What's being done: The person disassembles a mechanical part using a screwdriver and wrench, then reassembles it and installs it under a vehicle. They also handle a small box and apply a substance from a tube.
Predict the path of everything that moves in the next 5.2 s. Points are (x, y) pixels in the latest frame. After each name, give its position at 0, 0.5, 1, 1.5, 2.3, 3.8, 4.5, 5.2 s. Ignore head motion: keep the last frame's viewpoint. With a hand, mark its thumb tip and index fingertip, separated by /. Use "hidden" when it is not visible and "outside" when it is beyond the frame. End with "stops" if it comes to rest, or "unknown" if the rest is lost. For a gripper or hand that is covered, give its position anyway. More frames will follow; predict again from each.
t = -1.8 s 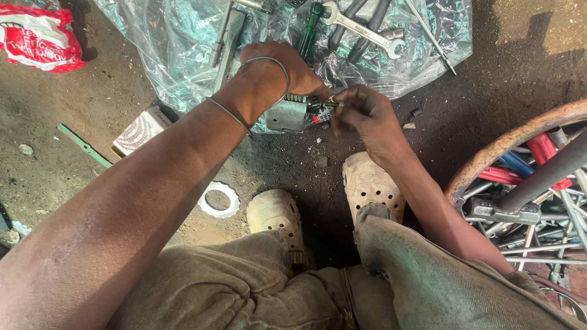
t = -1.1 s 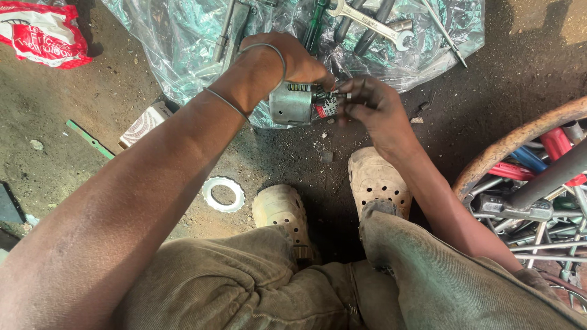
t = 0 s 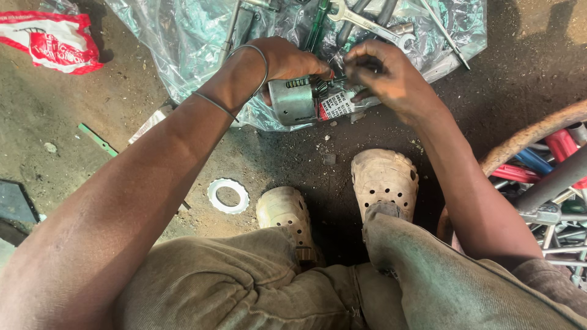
small metal nut: (341, 80) (342, 77) (338, 79) (336, 76) hidden hidden hidden (329, 78)
left hand: (329, 67)/(320, 65) (330, 69)/(314, 71) (327, 69)/(317, 69) (327, 67)/(299, 74) (288, 63)/(306, 55) (274, 59)/(279, 79) (258, 105)/(269, 108) (259, 96)/(260, 121)
right hand: (354, 74)/(344, 66) (348, 77)/(344, 85) (342, 78)/(339, 82) (349, 80)/(344, 86) (348, 70)/(347, 79) (340, 75)/(347, 91) (322, 83)/(332, 75) (327, 82)/(337, 93)

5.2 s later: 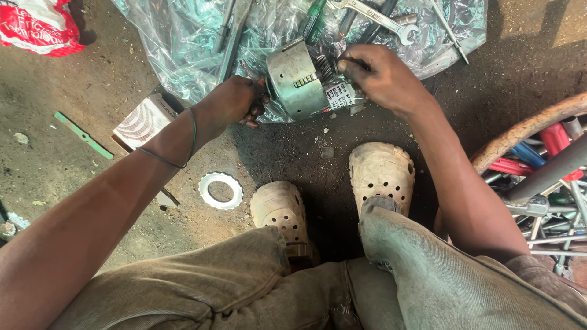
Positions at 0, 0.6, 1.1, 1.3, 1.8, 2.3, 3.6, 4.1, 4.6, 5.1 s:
cylindrical metal clutch drum: (296, 81) (297, 82) (297, 82) (296, 82) (298, 82) (298, 83) (316, 99) stops
toothed steel gear hub: (324, 67) (324, 67) (325, 68) (325, 68) (326, 69) (326, 70) (349, 86) stops
long steel bolt: hidden hidden hidden hidden hidden hidden (266, 108) (262, 100) (253, 60) (324, 48)
small metal nut: (338, 62) (338, 63) (339, 63) (340, 63) (341, 65) hidden hidden hidden (352, 48) (377, 45)
left hand: (262, 81)/(263, 107) (265, 79)/(263, 106) (268, 77)/(268, 105) (267, 75)/(266, 105) (266, 75)/(266, 106) (265, 79)/(263, 106) (265, 73)/(277, 89) (246, 109)/(250, 116) (203, 73)/(225, 57) (271, 79)/(273, 64)
right hand: (336, 67)/(345, 80) (342, 68)/(340, 70) (344, 64)/(346, 80) (344, 68)/(342, 69) (344, 70)/(343, 68) (336, 62)/(343, 76) (360, 42)/(357, 49) (355, 47)/(354, 51) (359, 55)/(351, 44) (381, 46)/(365, 39)

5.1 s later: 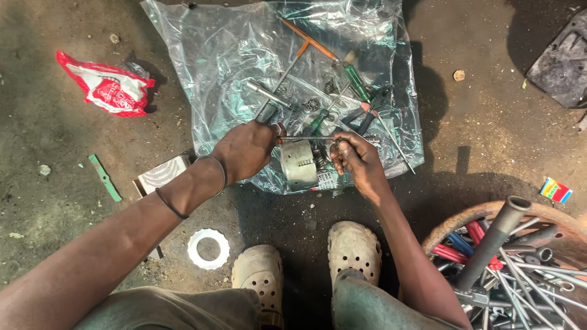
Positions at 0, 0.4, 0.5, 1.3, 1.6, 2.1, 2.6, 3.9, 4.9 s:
long steel bolt: (305, 138) (311, 147) (308, 138) (311, 141) (313, 142) (315, 144) (316, 142) (317, 147) (314, 147)
left hand: (267, 151)/(270, 142) (284, 157)/(287, 145) (287, 148)/(288, 143) (294, 139)/(279, 144) (296, 147)/(278, 144) (297, 147)/(284, 140) (300, 147)/(290, 137) (302, 151)/(283, 149) (300, 152)/(287, 149)
right hand: (342, 144)/(332, 139) (334, 153)/(329, 144) (347, 143)/(339, 137) (349, 145)/(347, 134) (344, 148)/(340, 137) (340, 152)/(337, 140) (342, 148)/(336, 149) (348, 150)/(335, 153) (340, 154)/(335, 158)

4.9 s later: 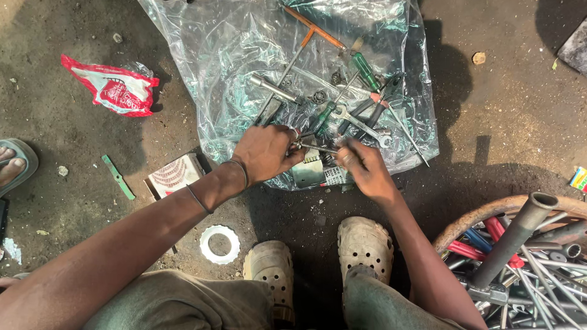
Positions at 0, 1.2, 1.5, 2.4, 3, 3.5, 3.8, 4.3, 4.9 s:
cylindrical metal clutch drum: (308, 169) (308, 169) (308, 169) (296, 153) (290, 146) (267, 136) (263, 142) (253, 136) (252, 134)
toothed steel gear hub: (328, 161) hidden hidden hidden (300, 142) (272, 136) (267, 139) (306, 135) (317, 143)
left hand: (301, 153)/(287, 150) (300, 163)/(282, 152) (302, 166)/(292, 155) (348, 155)/(360, 104) (261, 138)/(293, 144) (244, 135)/(258, 113) (250, 130)/(258, 107) (263, 105)/(267, 98) (293, 111)/(316, 132)
right hand: (343, 154)/(339, 157) (338, 162)/(338, 179) (344, 161)/(346, 161) (526, 161)/(535, 152) (408, 180)/(405, 163) (275, 153)/(273, 115) (264, 152)/(261, 122) (299, 150)/(311, 109) (313, 160)/(330, 129)

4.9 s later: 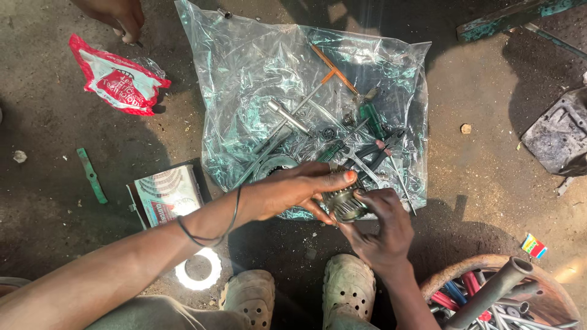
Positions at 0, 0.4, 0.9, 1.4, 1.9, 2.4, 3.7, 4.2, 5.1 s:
toothed steel gear hub: (345, 201) (313, 140) (313, 169) (344, 209) (354, 229) (356, 238) (353, 247) (361, 263) (356, 273)
green-handled screwdriver: (334, 148) (334, 148) (336, 151) (496, 230) (482, 288) (521, 312) outside (396, 278) (408, 306)
left hand: (343, 175)/(342, 189) (326, 145)/(313, 124) (328, 189)/(324, 152) (349, 232)/(362, 185) (356, 252)/(370, 204) (360, 256)/(374, 210) (355, 271)/(369, 216) (350, 276)/(382, 236) (366, 263)/(374, 247)
right hand: (336, 215)/(365, 193) (354, 197)/(357, 174) (342, 160)/(336, 145) (538, 238)/(469, 234) (495, 309)/(445, 273) (536, 321)/(475, 286) (520, 329)/(494, 314) outside/(486, 328) outside

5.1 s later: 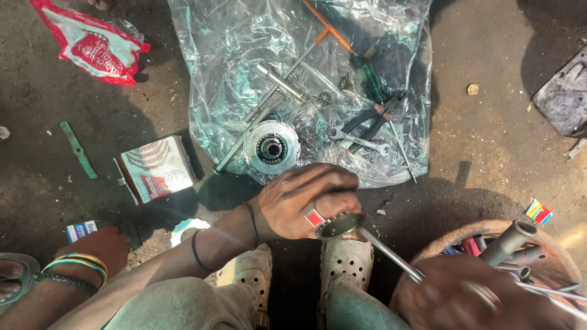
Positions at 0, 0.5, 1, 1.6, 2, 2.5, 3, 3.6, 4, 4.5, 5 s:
cylindrical metal clutch drum: (271, 148) (271, 148) (271, 148) (260, 144) (256, 140) (260, 137) (253, 130) (285, 129) (307, 151) (364, 151) hidden
toothed steel gear hub: (339, 225) (303, 153) (294, 146) (268, 145) (259, 140) (264, 137) (257, 131) (282, 128) hidden hidden hidden
green-handled screwdriver: (396, 259) (497, 226) (344, 104) (344, 104) (344, 104) (344, 104) (344, 104) (344, 104) (344, 104) (344, 104) hidden
left hand: (352, 215)/(358, 197) (290, 119)/(317, 136) (276, 111)/(304, 140) (232, 127)/(233, 123) (239, 133)/(237, 118) (232, 131)/(236, 118) (228, 124)/(229, 111) (299, 142)/(272, 95) (310, 129)/(284, 139) (357, 107)/(359, 116) unknown
right hand: (495, 309)/(502, 284) (475, 201)/(491, 190) (309, 180)/(323, 150) (281, 166)/(277, 135) (294, 155)/(259, 127) (236, 149)/(250, 67) (278, 91)/(276, 81) (323, 180)/(326, 164) (308, 188)/(341, 144) (344, 185)/(420, 110) unknown

